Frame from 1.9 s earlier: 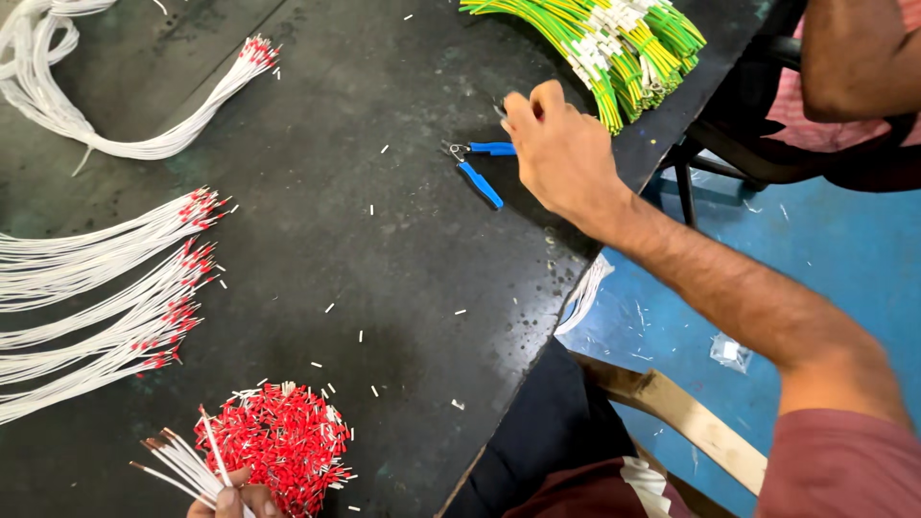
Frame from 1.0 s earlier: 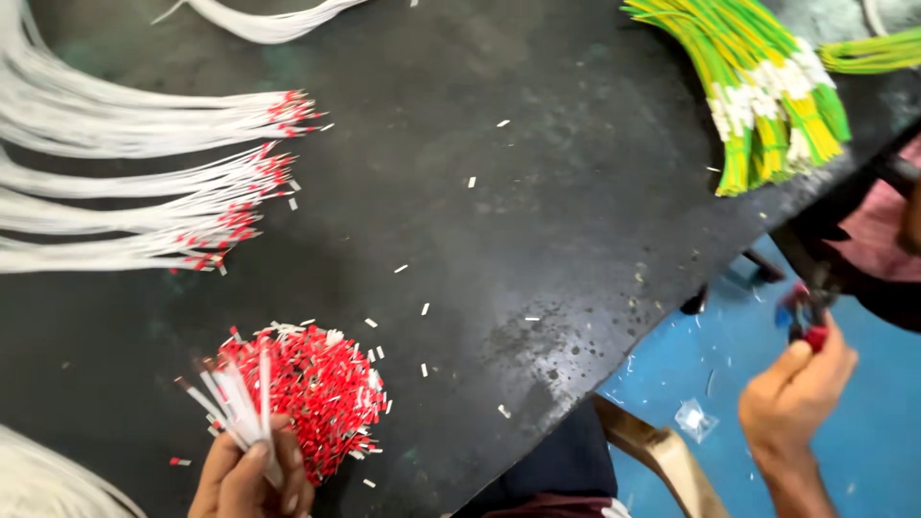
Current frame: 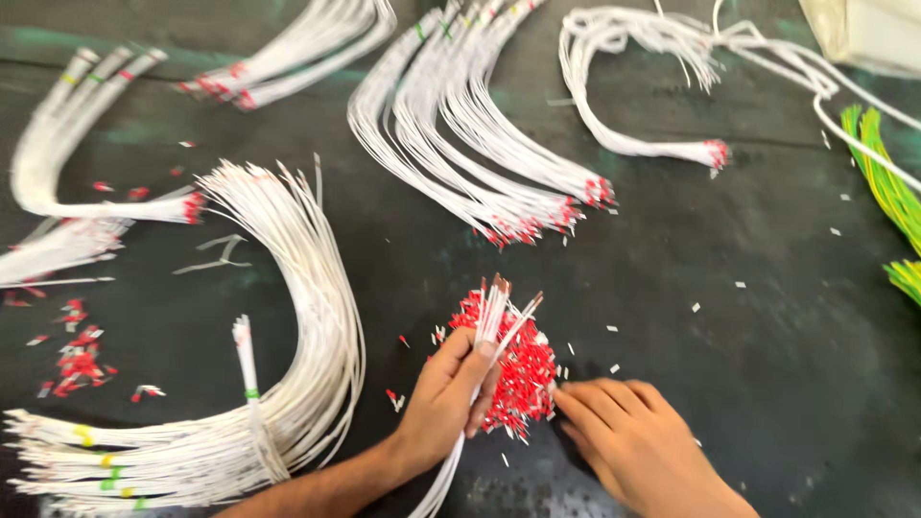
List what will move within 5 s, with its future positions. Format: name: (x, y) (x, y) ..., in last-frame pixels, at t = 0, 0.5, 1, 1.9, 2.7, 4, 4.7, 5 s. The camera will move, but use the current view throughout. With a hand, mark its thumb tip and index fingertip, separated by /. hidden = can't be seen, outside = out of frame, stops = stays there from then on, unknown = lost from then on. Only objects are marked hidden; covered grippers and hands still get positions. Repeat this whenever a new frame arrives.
small bunch of white wires: (482, 350) (483, 351) (496, 350) (503, 364) (504, 362) (496, 360) stops
left hand: (485, 347)/(496, 367) (490, 351)/(500, 354) (500, 353)/(508, 354) (514, 375)/(523, 368) (514, 373)/(523, 367) (523, 373)/(515, 362) stops
right hand: (580, 440)/(571, 403) (546, 369)/(538, 354) (566, 340)/(559, 321) (585, 340)/(575, 329) (575, 344)/(564, 324) (593, 324)/(585, 308) (593, 329)/(579, 320) (576, 349)/(572, 349)

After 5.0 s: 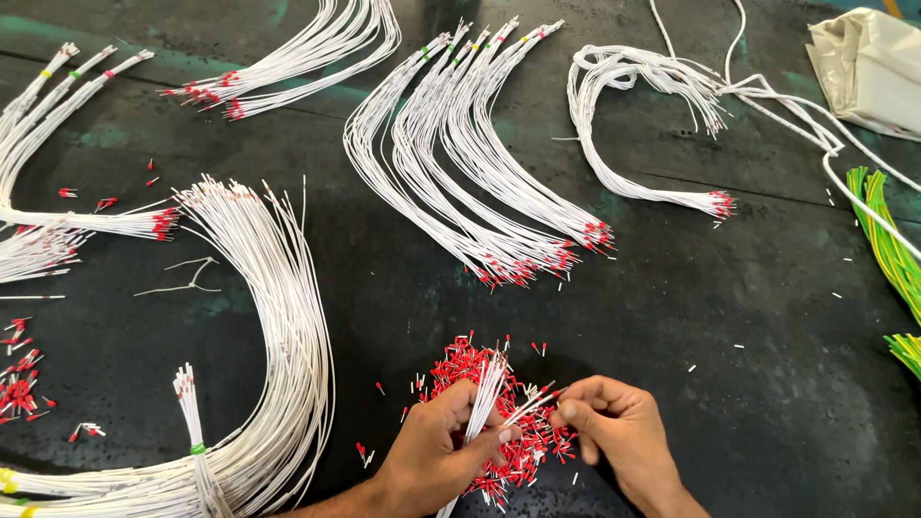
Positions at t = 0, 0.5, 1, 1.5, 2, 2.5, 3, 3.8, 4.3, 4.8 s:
small bunch of white wires: (478, 420) (480, 412) (493, 411) (475, 392) (482, 408) (482, 414) (483, 413) (481, 414) stops
left hand: (508, 433)/(494, 429) (487, 434)/(500, 417) (493, 411)/(513, 419) (477, 381)/(509, 387) (497, 421)/(514, 406) (496, 432)/(506, 424) (497, 431)/(506, 421) (498, 427)/(508, 420) (492, 420)/(503, 418) (496, 421)/(504, 414)
right hand: (565, 406)/(561, 403) (522, 454)/(519, 429) (540, 446)/(533, 427) (544, 420)/(535, 397) (568, 397)/(559, 379) (593, 394)/(583, 379) (593, 394)/(582, 377) (561, 410)/(552, 400) (518, 453)/(516, 432) (551, 424)/(553, 407)

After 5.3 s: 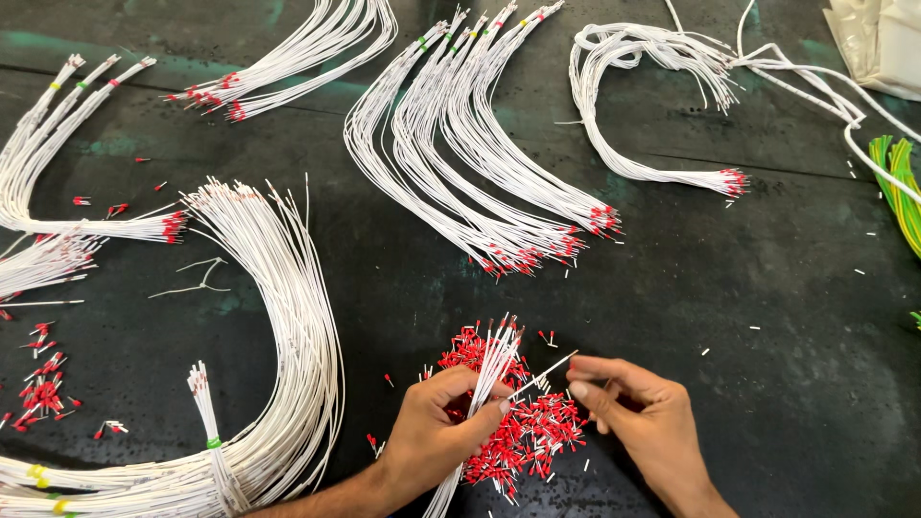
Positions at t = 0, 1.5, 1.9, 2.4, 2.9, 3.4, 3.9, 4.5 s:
small bunch of white wires: (479, 400) (472, 396) (495, 400) (496, 407) (491, 407) (494, 411) (493, 411) (484, 406)
left hand: (502, 408)/(506, 399) (496, 398)/(497, 387) (488, 403)/(508, 418) (506, 418)/(523, 401) (501, 424)/(512, 409) (505, 428)/(517, 415) (504, 427)/(515, 414) (499, 422)/(506, 395)
right hand: (580, 391)/(574, 368) (545, 418)/(548, 378) (537, 434)/(539, 417) (561, 403)/(562, 378) (587, 381)/(577, 360) (600, 376)/(590, 357) (598, 379)/(588, 360) (555, 420)/(566, 374)

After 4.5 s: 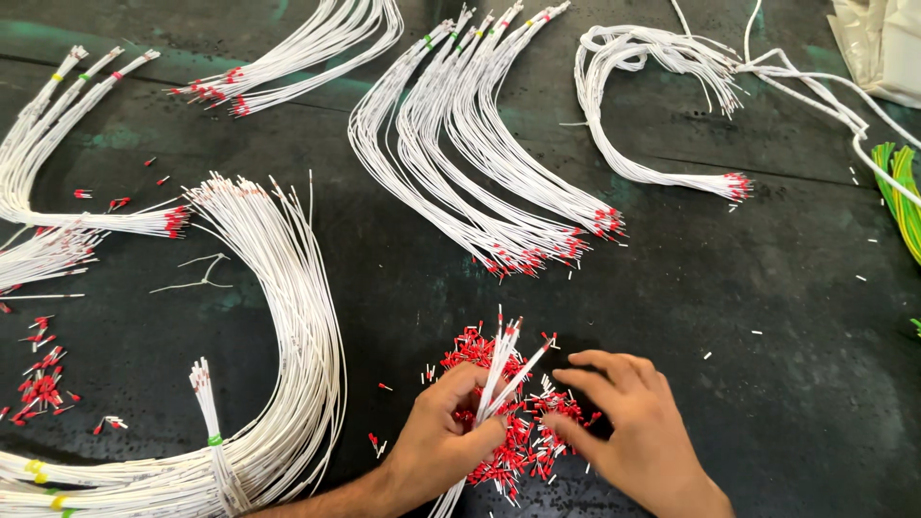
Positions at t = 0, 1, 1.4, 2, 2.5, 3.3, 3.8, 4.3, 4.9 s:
left hand: (500, 422)/(508, 395) (503, 426)/(514, 408) (508, 425)/(516, 414) (512, 427)/(519, 416) (510, 422)/(517, 415) (503, 403)/(511, 413) (510, 418)/(515, 412) (515, 429)/(523, 418) (515, 429)/(524, 415)
right hand: (556, 421)/(568, 375) (595, 385)/(601, 367) (606, 385)/(599, 368) (615, 384)/(608, 365) (596, 398)/(585, 383) (559, 423)/(555, 403) (591, 402)/(588, 376) (613, 386)/(604, 368) (607, 389)/(599, 370)

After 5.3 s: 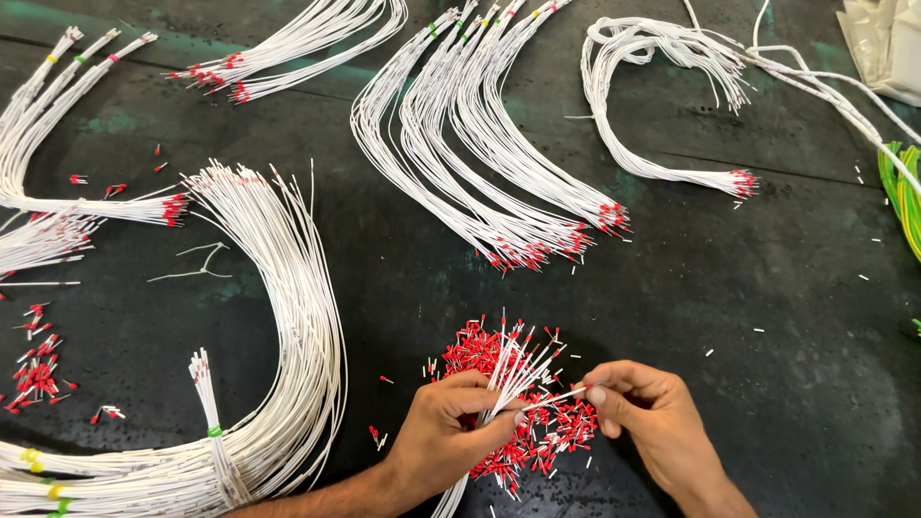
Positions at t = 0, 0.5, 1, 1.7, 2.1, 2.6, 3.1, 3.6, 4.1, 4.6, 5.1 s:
left hand: (516, 422)/(523, 411) (518, 424)/(523, 415) (511, 409)/(517, 401) (516, 420)/(523, 409) (515, 418)/(520, 412) (505, 402)/(508, 384) (498, 400)/(512, 412) (515, 422)/(527, 398) (517, 410)/(522, 412) (515, 406)/(519, 421) (517, 423)/(513, 421)
right hand: (596, 391)/(584, 383) (584, 405)/(588, 404) (587, 400)/(584, 385) (588, 389)/(589, 380) (570, 417)/(583, 411) (533, 448)/(531, 402) (546, 430)/(551, 408) (559, 413)/(562, 396) (598, 386)/(603, 372) (611, 378)/(609, 354) (616, 380)/(606, 366)

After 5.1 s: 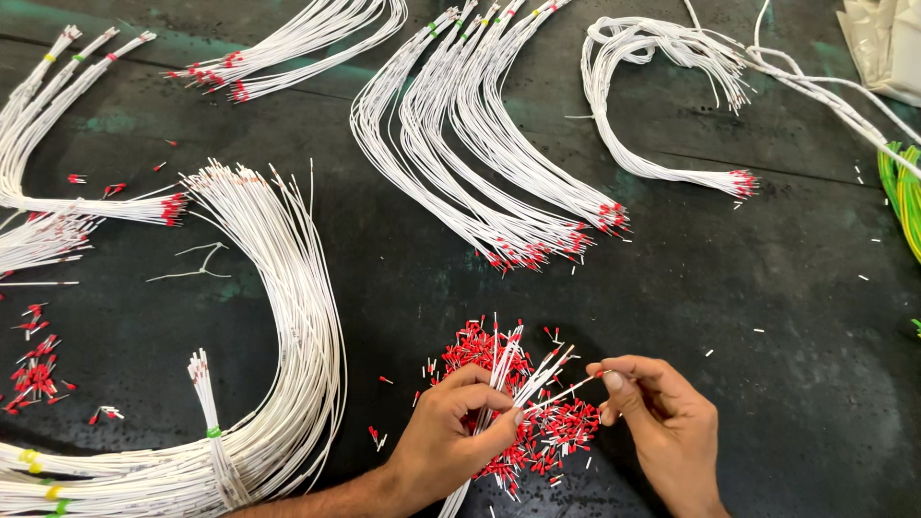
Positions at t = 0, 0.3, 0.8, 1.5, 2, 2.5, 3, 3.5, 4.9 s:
left hand: (516, 422)/(512, 420) (517, 422)/(516, 421) (517, 417)/(518, 416) (498, 409)/(511, 374) (492, 407)/(498, 391) (512, 417)/(515, 410) (510, 422)/(525, 397) (511, 425)/(527, 400) (504, 408)/(513, 385)
right hand: (616, 379)/(606, 364) (616, 381)/(606, 367) (598, 397)/(592, 377) (531, 453)/(525, 426) (550, 428)/(549, 406) (570, 405)/(560, 382) (591, 387)/(584, 371) (601, 388)/(597, 368) (548, 439)/(544, 423)

